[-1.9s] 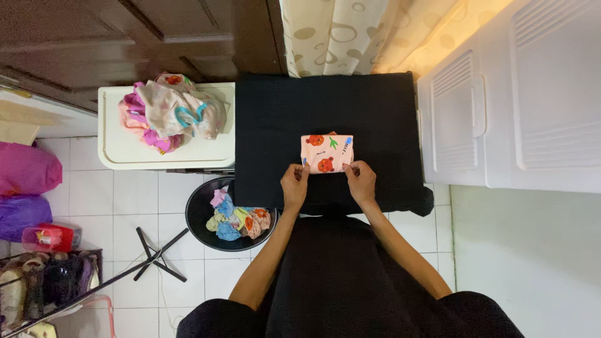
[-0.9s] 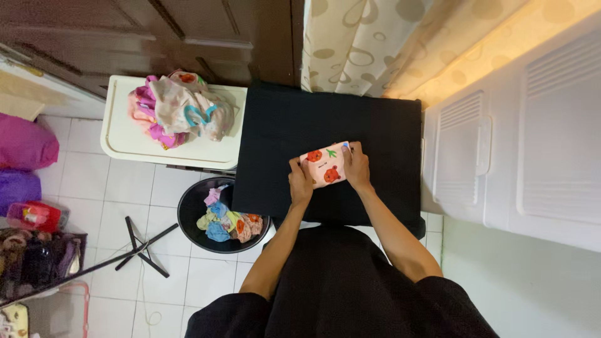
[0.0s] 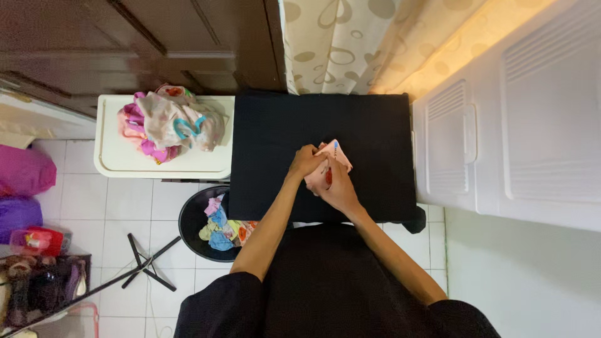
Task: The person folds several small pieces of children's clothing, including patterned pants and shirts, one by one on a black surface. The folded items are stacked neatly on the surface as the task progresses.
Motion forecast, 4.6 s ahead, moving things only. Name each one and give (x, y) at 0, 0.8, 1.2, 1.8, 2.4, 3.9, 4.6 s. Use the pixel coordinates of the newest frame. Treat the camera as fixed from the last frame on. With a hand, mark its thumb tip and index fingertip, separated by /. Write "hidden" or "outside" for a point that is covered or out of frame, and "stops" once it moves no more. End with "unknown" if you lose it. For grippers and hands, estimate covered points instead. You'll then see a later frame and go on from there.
peach patterned children's garment: (331, 163) (326, 180) (322, 185) (324, 179) (364, 142) (371, 106) (371, 106)
left hand: (326, 155)/(317, 154) (315, 183)/(306, 160) (313, 174)/(310, 177) (314, 173)/(301, 161) (350, 134)/(342, 123) (342, 150)/(324, 130) (192, 234)/(168, 219)
right hand: (306, 187)/(326, 154) (332, 184)/(335, 163) (328, 186)/(329, 172) (327, 173)/(350, 164) (380, 134)/(392, 134) (362, 148)/(375, 120) (240, 211)/(233, 181)

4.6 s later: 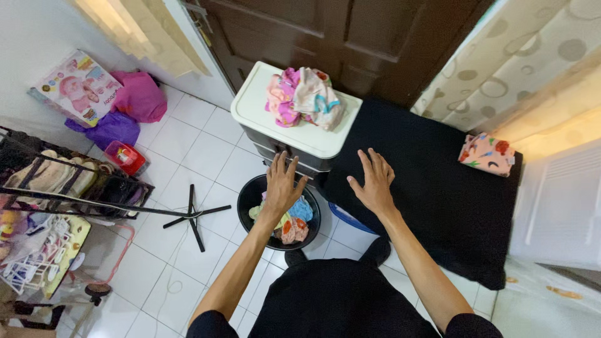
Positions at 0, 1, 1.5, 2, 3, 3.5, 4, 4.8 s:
pink cartoon-print shirt: (288, 99) (288, 99) (295, 89) (292, 72) (317, 94) (351, 143) (394, 147) (503, 158)
white garment with teal trim: (317, 98) (311, 89) (334, 103) (328, 109) (334, 96) stops
left hand: (306, 178)/(296, 157) (285, 121)/(278, 105) (291, 112)/(284, 87) (279, 63)/(278, 54) (273, 84)/(279, 81) (299, 117)/(300, 111) (350, 147)/(348, 117) (428, 129)/(435, 124)
right hand: (350, 180)/(361, 152) (304, 116)/(305, 83) (326, 113)/(328, 90) (322, 119)/(324, 97) (362, 101)/(366, 96) (402, 109)/(409, 105) (457, 119)/(467, 115) (571, 126)/(580, 120)

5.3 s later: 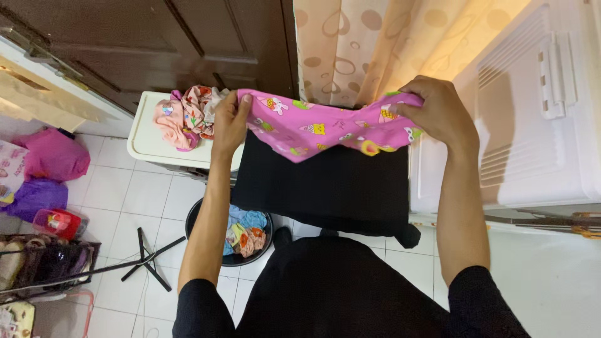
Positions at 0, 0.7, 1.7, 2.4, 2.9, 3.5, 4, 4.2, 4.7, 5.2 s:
pink cartoon-print shirt: (327, 127) (317, 74) (291, 163) (299, 161) (300, 158) (299, 163) (299, 161) (295, 158) (299, 166) (297, 161)
left hand: (250, 97)/(253, 100) (240, 43)/(243, 45) (239, 177)/(240, 174) (251, 139)/(249, 137) (258, 143)/(248, 134) (344, 173)/(354, 171) (349, 163)/(351, 157) (331, 152)/(333, 143) (252, 144)/(253, 136) (254, 144)/(251, 139)
right hand: (392, 109)/(402, 96) (412, 68)/(407, 62) (336, 200)/(335, 195) (338, 130)/(338, 128) (342, 137)/(347, 129) (342, 178)/(344, 180) (346, 181)/(353, 178) (348, 174)/(352, 172) (328, 136)/(323, 124) (326, 137)/(321, 131)

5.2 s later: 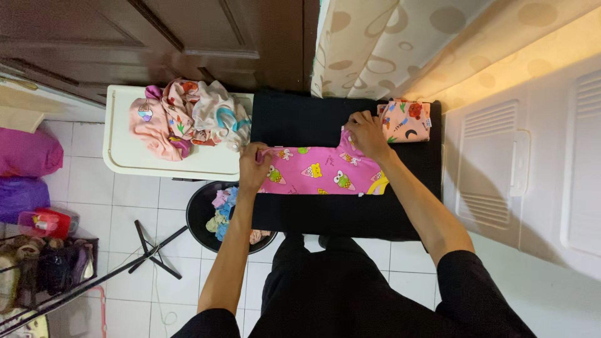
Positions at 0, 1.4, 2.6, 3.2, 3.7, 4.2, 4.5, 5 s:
pink cartoon-print shirt: (321, 169) (321, 168) (319, 191) (329, 189) (328, 190) (327, 191) (327, 191) (319, 188)
left hand: (269, 153)/(266, 148) (262, 186)/(245, 170) (275, 192)/(271, 185) (343, 152)/(342, 149) (351, 152)/(348, 143) (349, 152)/(348, 142) (351, 153)/(350, 149) (358, 175)/(357, 167)
right hand: (352, 137)/(346, 131) (374, 189)/(392, 179) (379, 199)/(384, 196) (371, 157)/(373, 156) (366, 157)/(374, 157) (369, 154)/(374, 151) (367, 154)/(373, 140) (366, 155)/(364, 148)

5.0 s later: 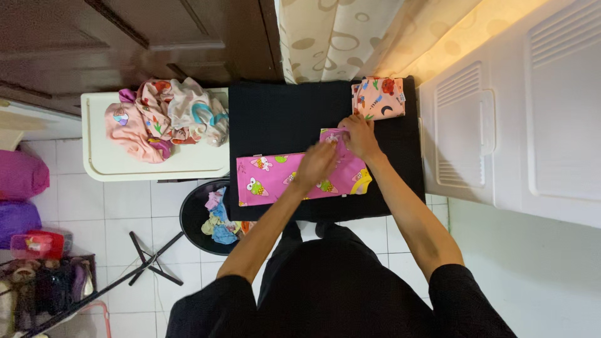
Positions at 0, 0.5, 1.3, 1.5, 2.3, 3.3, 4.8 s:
pink cartoon-print shirt: (300, 173) (301, 170) (305, 170) (303, 167) (306, 110) (304, 166) (302, 166)
left hand: (337, 155)/(335, 148) (337, 175)/(339, 153) (256, 161)/(253, 153) (254, 157)/(250, 152) (236, 134)/(235, 128) (344, 210)/(341, 186) (337, 164)/(327, 162)
right hand: (344, 135)/(341, 128) (348, 144)/(343, 138) (341, 130)/(338, 115) (341, 128)/(341, 121) (380, 118)/(380, 113) (363, 199)/(358, 194) (353, 159)/(361, 153)

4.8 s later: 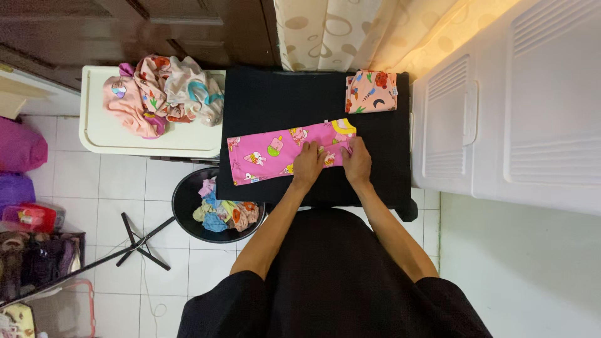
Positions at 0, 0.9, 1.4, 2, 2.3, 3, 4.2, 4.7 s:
pink cartoon-print shirt: (291, 151) (288, 150) (292, 150) (299, 150) (308, 148) (316, 147) (316, 146) (330, 139)
left hand: (326, 152)/(317, 149) (242, 148)/(229, 131) (234, 143)/(227, 141) (244, 140)/(251, 136) (266, 144)/(278, 129) (296, 131)/(290, 132) (279, 132)/(280, 125) (316, 118)/(324, 111)
right hand: (342, 147)/(350, 142) (273, 178)/(286, 152) (237, 187)/(235, 171) (255, 181)/(262, 178) (283, 175)/(287, 170) (306, 168)/(310, 168) (282, 175)/(280, 164) (319, 159)/(324, 156)

